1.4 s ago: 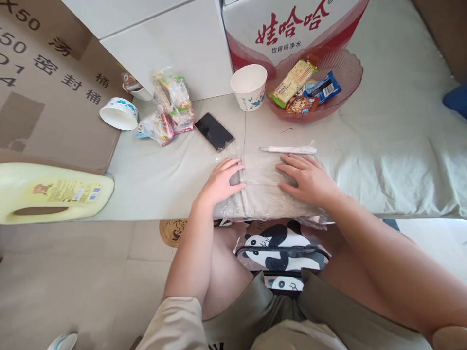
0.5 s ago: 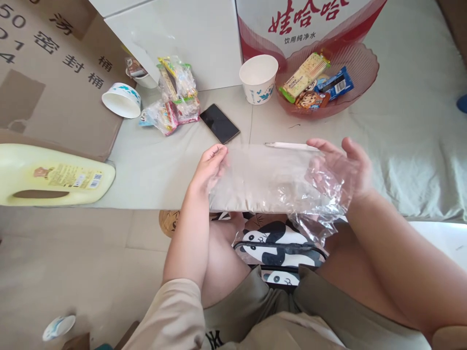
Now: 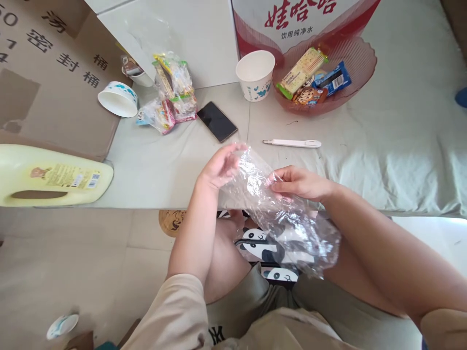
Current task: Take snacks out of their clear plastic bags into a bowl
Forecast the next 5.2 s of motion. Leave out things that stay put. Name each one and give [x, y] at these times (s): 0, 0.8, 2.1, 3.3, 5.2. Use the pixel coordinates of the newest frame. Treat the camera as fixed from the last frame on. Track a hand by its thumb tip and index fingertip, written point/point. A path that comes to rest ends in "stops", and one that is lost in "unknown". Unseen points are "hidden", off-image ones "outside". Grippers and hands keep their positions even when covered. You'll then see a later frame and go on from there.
empty clear plastic bag: [281, 212] [270, 173] [270, 156] [295, 149] hidden
left hand: [236, 141]/[245, 150] [246, 151]/[245, 159] [255, 153]/[252, 147] [296, 140]/[292, 142] [178, 84]/[170, 91]
right hand: [266, 191]/[269, 192] [286, 165]/[289, 169] [289, 149]/[288, 148] [300, 146]/[301, 144] [250, 176]/[248, 181]

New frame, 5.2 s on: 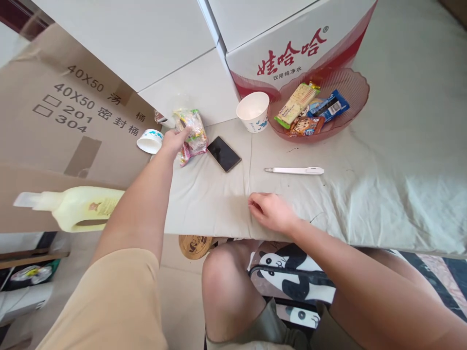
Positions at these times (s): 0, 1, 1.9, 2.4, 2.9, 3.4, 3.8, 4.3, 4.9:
clear plastic bag for green and yellow snacks: [186, 124] [264, 165] [271, 170] [275, 175] [269, 173] [284, 183] [279, 195] [272, 179] [262, 172]
green cracker packet and yellow snack stick: [188, 125] [266, 172] [270, 187] [274, 190] [270, 184] [280, 203] [280, 199] [274, 180] [262, 173]
left hand: [192, 129]/[185, 134] [267, 175]/[258, 176] [270, 204]/[274, 189] [275, 195]/[264, 177] [277, 192]/[265, 172] [279, 208]/[282, 180] [286, 198]/[275, 175] [266, 183]/[260, 170] [267, 176]/[254, 167]
right hand: [254, 206]/[252, 210] [268, 194]/[259, 170] [268, 196]/[275, 196] [278, 191]/[277, 168] [276, 190]/[271, 170] [281, 185]/[275, 170] [280, 193]/[270, 186] [279, 185]/[270, 178] [272, 194]/[258, 184]

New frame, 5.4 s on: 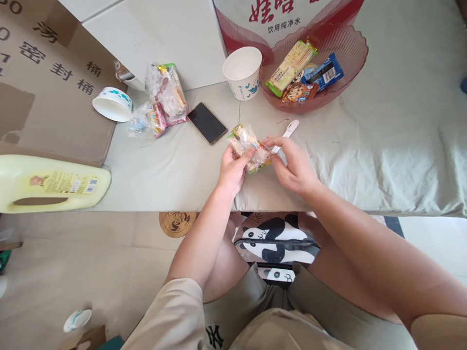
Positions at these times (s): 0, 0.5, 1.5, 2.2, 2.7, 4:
clear plastic bag for green and yellow snacks: [249, 149] [224, 143] [255, 153] [255, 167] [257, 173] [255, 171]
green cracker packet and yellow snack stick: [249, 150] [225, 143] [257, 155] [258, 164] [261, 158] [285, 133]
white utility knife: [285, 135] [284, 135] [309, 131] stops
left hand: [254, 147]/[246, 140] [234, 139]/[223, 137] [247, 142]/[236, 142] [234, 163]/[229, 155] [241, 170]/[236, 164] [223, 152]/[218, 157]
right hand: [275, 157]/[262, 145] [283, 144]/[280, 142] [280, 157]/[274, 140] [276, 169]/[266, 162] [273, 184]/[264, 178] [280, 135]/[287, 145]

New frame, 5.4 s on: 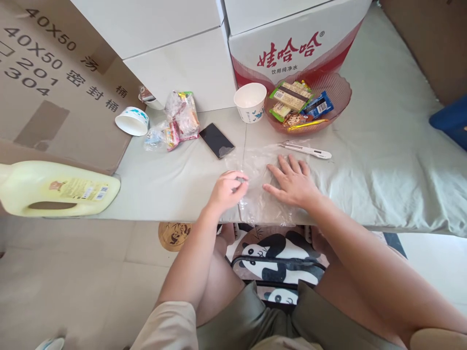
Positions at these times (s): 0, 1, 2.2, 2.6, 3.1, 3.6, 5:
clear plastic bag for green and yellow snacks: [264, 183] [260, 191] [262, 189] [275, 194] [263, 205] [264, 186] [262, 174]
left hand: [245, 184]/[241, 196] [242, 191]/[244, 177] [220, 165]/[216, 168] [233, 164]/[229, 171] [228, 158]/[241, 169] [255, 181]/[257, 173] [242, 175]/[241, 170]
right hand: [264, 187]/[268, 167] [278, 178]/[275, 175] [290, 161]/[295, 159] [335, 131]/[314, 148] [260, 202]/[269, 203] [272, 177]/[270, 170] [279, 167]/[278, 169]

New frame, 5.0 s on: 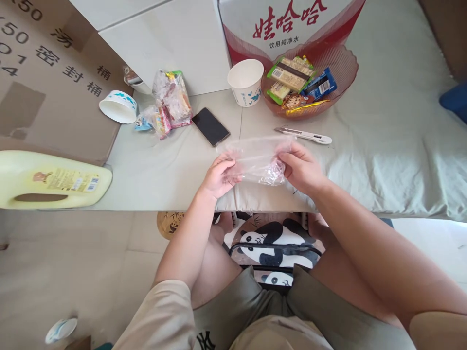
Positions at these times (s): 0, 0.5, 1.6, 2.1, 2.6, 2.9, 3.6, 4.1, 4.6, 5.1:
clear plastic bag for green and yellow snacks: [257, 160] [270, 151] [262, 152] [240, 87] hidden hidden hidden hidden hidden hidden
clear plastic bag for pink and yellow snacks: [157, 120] [157, 120] [157, 120] [157, 120] [157, 120] [157, 120] [178, 153] [251, 168] [262, 176] [258, 182]
pink snack packet and yellow snack stick: [162, 122] [162, 122] [162, 122] [162, 122] [162, 122] [162, 122] [179, 152] [252, 165] [262, 182] [259, 185]
left hand: [236, 162]/[236, 157] [234, 159]/[226, 155] [235, 156]/[235, 151] [226, 162]/[229, 163] [220, 165]/[224, 168] [225, 166]/[231, 168] [240, 208]/[239, 208] [226, 165]/[230, 173] [254, 165]/[259, 163] [261, 181]/[259, 169]
right hand: [275, 152]/[274, 155] [272, 156]/[279, 146] [260, 155]/[273, 158] [246, 100]/[247, 99] [228, 75]/[236, 79] [185, 104]/[178, 94] [181, 162]/[179, 165] [246, 184]/[246, 182] [262, 168]/[267, 154] [263, 171]/[257, 171]

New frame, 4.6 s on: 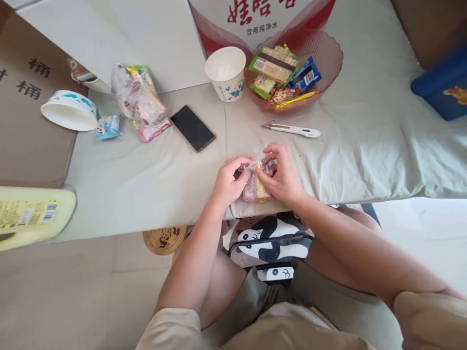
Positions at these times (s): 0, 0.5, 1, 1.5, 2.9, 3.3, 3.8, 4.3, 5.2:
clear plastic bag for pink and yellow snacks: [256, 179] [253, 185] [247, 165] [228, 161] [247, 164] [235, 174] [224, 178] [217, 180] [184, 164]
pink snack packet and yellow snack stick: [256, 184] [254, 188] [248, 170] [229, 164] [240, 171] [247, 173] [239, 171] [240, 179] [256, 158]
white utility knife: [293, 129] [293, 129] [293, 129] [283, 143] [289, 147] stops
left hand: [246, 168]/[251, 165] [255, 184]/[251, 171] [239, 171]/[238, 170] [221, 169]/[220, 168] [210, 161]/[202, 156] [205, 159]/[208, 169] [186, 154]/[209, 154] [206, 159]/[223, 154] [125, 165]/[131, 172]
right hand: [256, 171]/[258, 155] [257, 173]/[251, 175] [267, 162]/[258, 153] [282, 150]/[279, 140] [299, 152]/[293, 144] [258, 181]/[250, 177] [255, 187]/[242, 181] [236, 192]/[231, 162] [261, 172]/[249, 158]

